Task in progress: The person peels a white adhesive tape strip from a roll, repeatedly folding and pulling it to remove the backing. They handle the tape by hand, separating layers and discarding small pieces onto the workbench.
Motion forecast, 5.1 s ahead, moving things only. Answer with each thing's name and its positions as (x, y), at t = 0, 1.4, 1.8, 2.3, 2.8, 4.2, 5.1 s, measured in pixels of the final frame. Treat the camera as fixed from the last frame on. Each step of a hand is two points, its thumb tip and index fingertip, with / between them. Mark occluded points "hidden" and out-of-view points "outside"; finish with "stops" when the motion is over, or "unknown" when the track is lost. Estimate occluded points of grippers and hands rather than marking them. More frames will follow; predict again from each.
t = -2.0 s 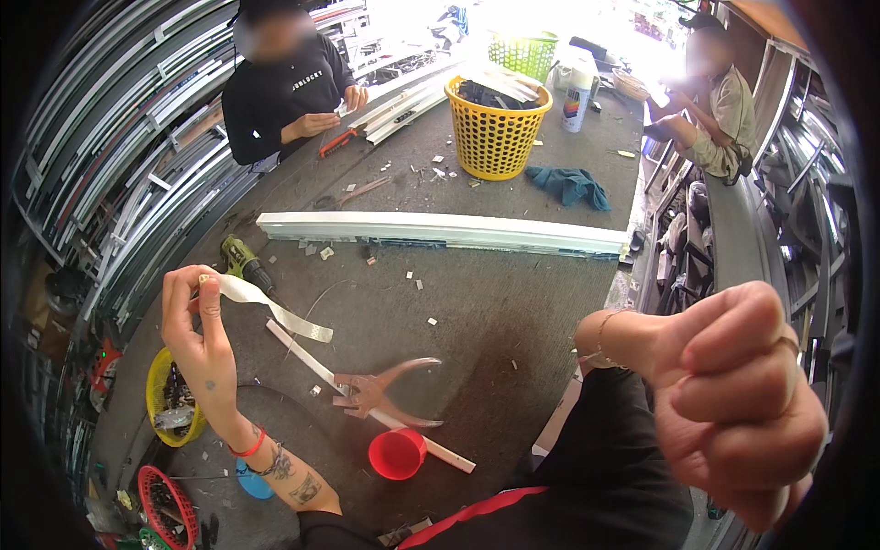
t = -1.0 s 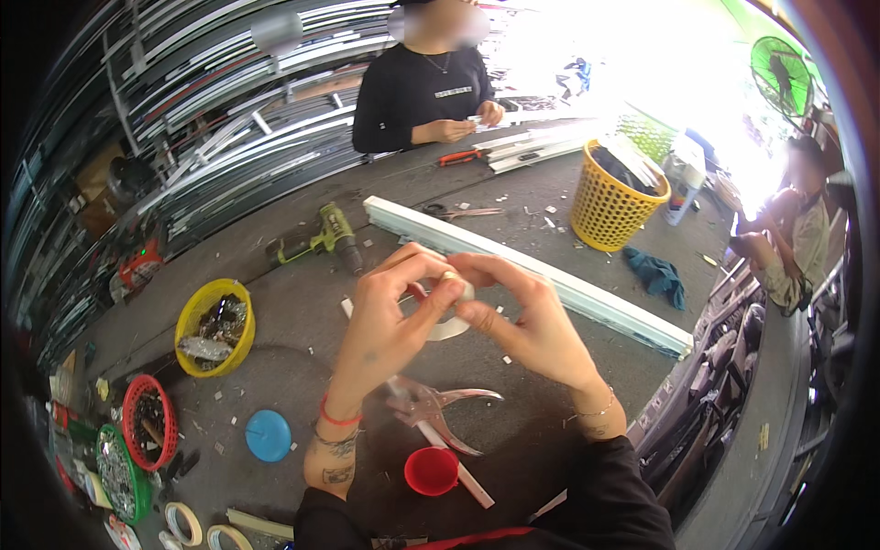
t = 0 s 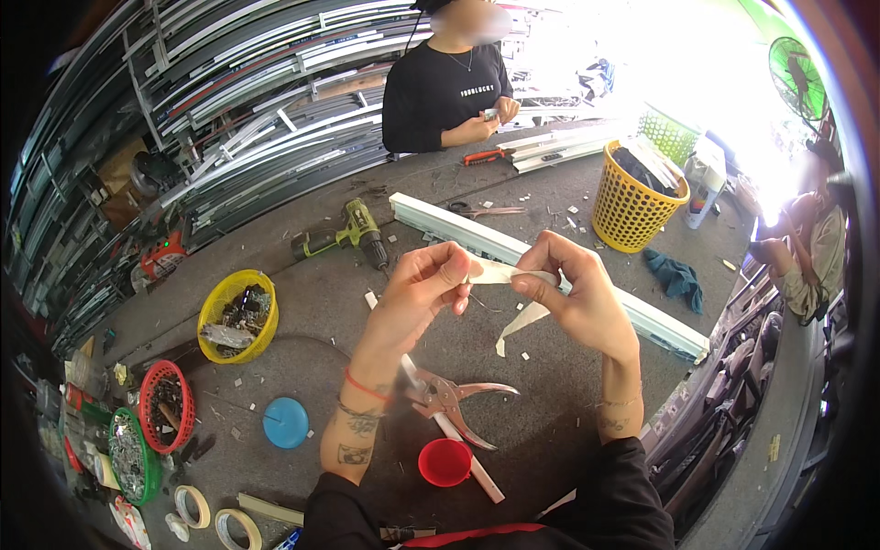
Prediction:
white adhesive tape strip: (512, 276) (502, 272) (516, 247) (500, 273) (495, 275) (516, 309) (556, 306)
left hand: (463, 250)/(475, 272) (455, 250)/(466, 251) (443, 233)/(440, 212) (487, 277)/(501, 270) (483, 281)/(469, 281) (493, 294)/(485, 277) (498, 270)/(537, 294)
right hand: (514, 282)/(523, 275) (512, 266)/(516, 267) (533, 244)/(519, 246) (508, 266)/(498, 264) (510, 277)/(515, 273) (542, 318)/(549, 306) (570, 304)/(569, 293)

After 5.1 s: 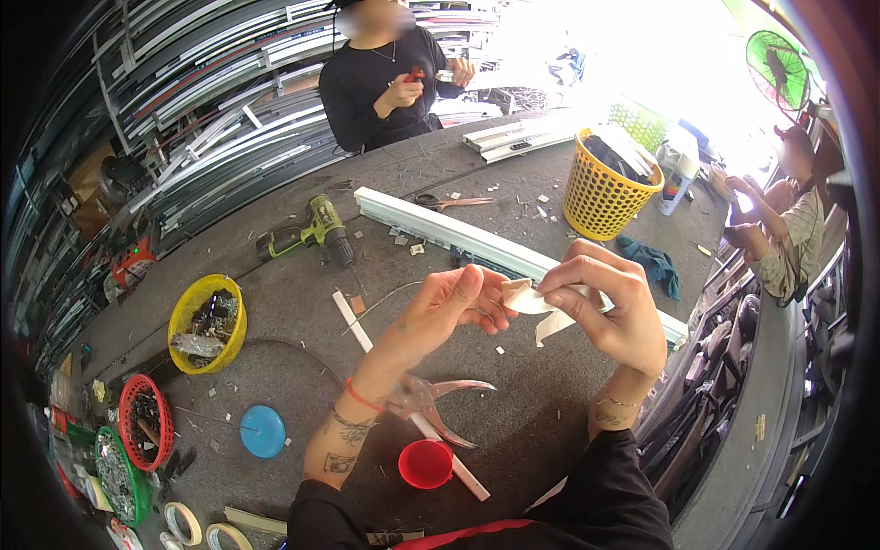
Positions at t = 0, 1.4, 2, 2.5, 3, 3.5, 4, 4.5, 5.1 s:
white adhesive tape strip: (531, 301) (493, 287) (478, 298) (479, 298) (498, 328) (511, 324) (501, 358) (494, 362) (473, 267)
left hand: (468, 266)/(509, 288) (461, 271)/(424, 272) (482, 305)/(459, 257) (476, 279)/(471, 289) (459, 268)/(458, 279) (458, 294)/(441, 302) (445, 272)/(453, 252) (437, 256)/(429, 270) (380, 238)/(377, 248)
right hand: (546, 300)/(544, 288) (512, 230)/(514, 198) (479, 276)/(487, 270) (476, 263)/(484, 265) (467, 287)/(468, 287) (482, 289)/(478, 293) (463, 291)/(466, 278) (454, 288)/(459, 273) (497, 292)/(495, 261)

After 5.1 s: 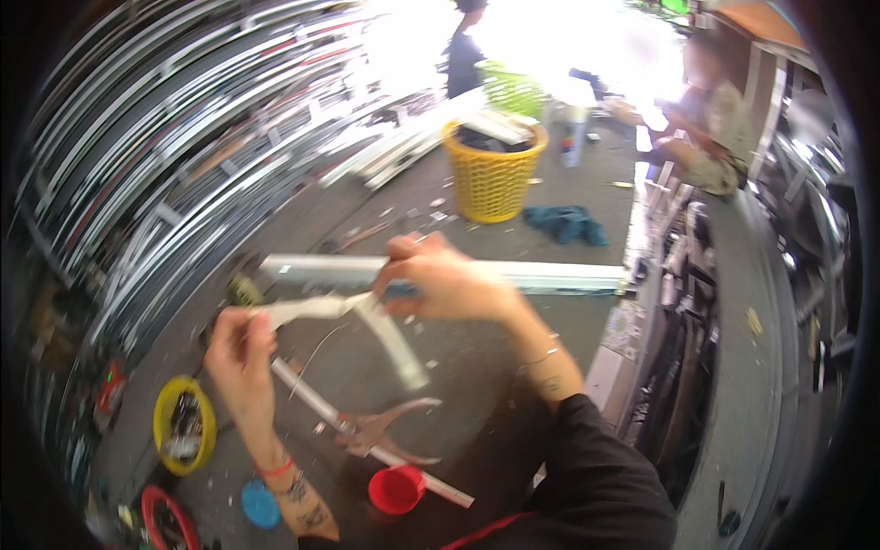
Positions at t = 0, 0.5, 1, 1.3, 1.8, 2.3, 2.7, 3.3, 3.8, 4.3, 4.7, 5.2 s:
white adhesive tape strip: (355, 305) (312, 333) (299, 363) (289, 354) (274, 349) (271, 320) (252, 347) (322, 383) (332, 379) (329, 342) (354, 345) (347, 321)
left hand: (260, 313)/(264, 321) (256, 321)/(272, 324) (218, 320)/(246, 327) (208, 329)/(235, 323) (183, 330)/(207, 324) (176, 322)/(187, 321) (227, 327)/(236, 340) (318, 336)/(324, 343) (306, 329)/(319, 343) (304, 323)/(306, 338) (327, 323)/(311, 335) (276, 315)/(309, 284)
right hand: (391, 317)/(382, 289) (342, 276)/(306, 303) (346, 336)/(347, 391) (331, 306)/(312, 348) (343, 334)/(346, 348) (349, 339)/(362, 313) (402, 291)/(393, 246) (336, 347)/(327, 342) (328, 351)/(316, 345) (336, 362)/(351, 347) (335, 355)/(348, 341) (341, 343)/(358, 338)

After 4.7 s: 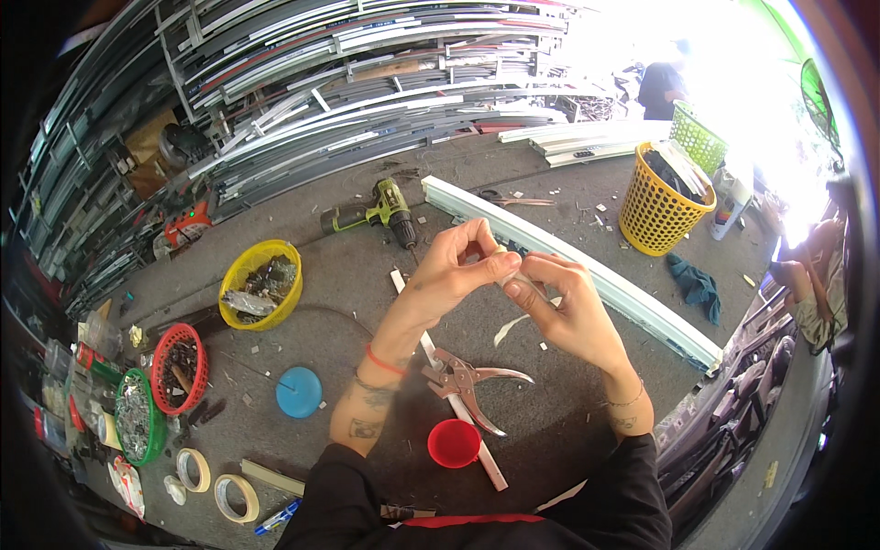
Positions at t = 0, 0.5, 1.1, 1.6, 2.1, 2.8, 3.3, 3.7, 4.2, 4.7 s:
white adhesive tape strip: (524, 291) (523, 268) (507, 270) (521, 273) (519, 273) (516, 275) (508, 299) (522, 317) (527, 310) (523, 320)
left hand: (514, 260)/(488, 263) (475, 228)/(501, 217) (503, 247)/(506, 257) (502, 247)/(505, 252) (508, 244)/(506, 231) (482, 221)/(498, 209) (495, 248)/(493, 251) (505, 248)/(497, 249) (495, 241)/(497, 242) (484, 242)/(476, 235)
right hand: (502, 292)/(516, 286) (510, 285)/(521, 288) (495, 286)/(512, 289) (498, 273)/(520, 288) (497, 273)/(516, 284) (501, 252)/(501, 274) (491, 275)/(496, 280) (492, 270)/(495, 271) (507, 272)/(508, 264) (502, 275)/(498, 258)

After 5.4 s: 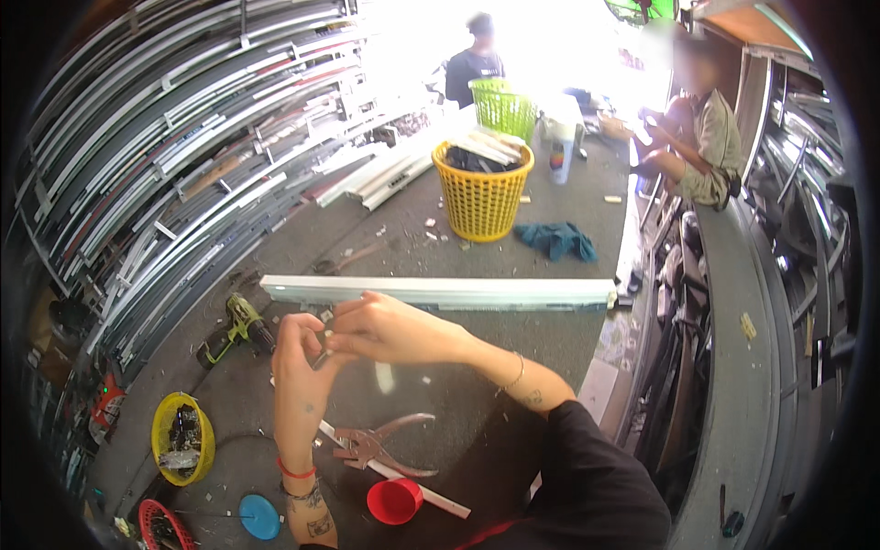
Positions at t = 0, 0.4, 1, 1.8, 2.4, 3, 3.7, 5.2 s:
white adhesive tape strip: (382, 371) (338, 339) (379, 355) (379, 356) (371, 370) (331, 317) (318, 367) (367, 351)
left hand: (347, 358)/(317, 330) (328, 341)/(334, 320) (347, 336)/(347, 311) (329, 316)/(341, 325) (308, 330)/(321, 329) (242, 324)/(268, 318) (239, 314)/(267, 306) (315, 316)/(327, 322)
right hand: (336, 349)/(339, 344) (342, 349)/(351, 342) (353, 331)/(361, 332) (342, 333)/(356, 331) (341, 347)/(356, 351) (369, 293)/(358, 306) (403, 453)/(395, 422) (348, 347)/(359, 342)

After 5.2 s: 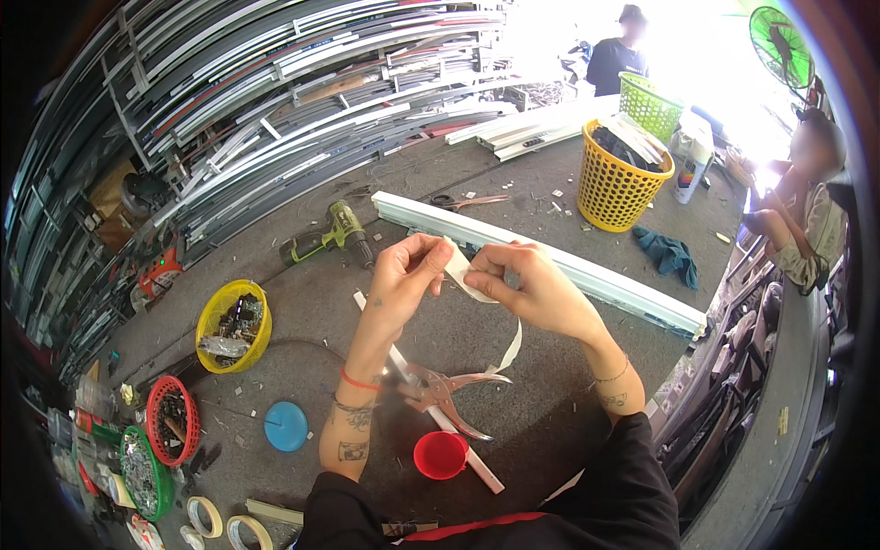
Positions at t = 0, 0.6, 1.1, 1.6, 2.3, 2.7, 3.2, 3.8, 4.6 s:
white adhesive tape strip: (487, 296) (494, 287) (483, 274) (478, 272) (498, 278) (488, 262) (504, 280) (485, 265) (489, 269)
left hand: (445, 243)/(452, 253) (448, 259)/(447, 236) (454, 257)/(472, 263) (457, 261)/(459, 268) (475, 296)/(444, 246) (468, 287)/(463, 237) (471, 268)/(473, 259) (475, 264)/(446, 272) (462, 266)/(464, 232)
right hand: (471, 285)/(481, 284) (475, 262)/(477, 267) (480, 268)/(484, 280) (479, 266)/(483, 276) (478, 283)/(480, 279) (492, 254)/(494, 261) (482, 272)/(489, 268) (486, 280)/(478, 260) (473, 249)/(465, 253)

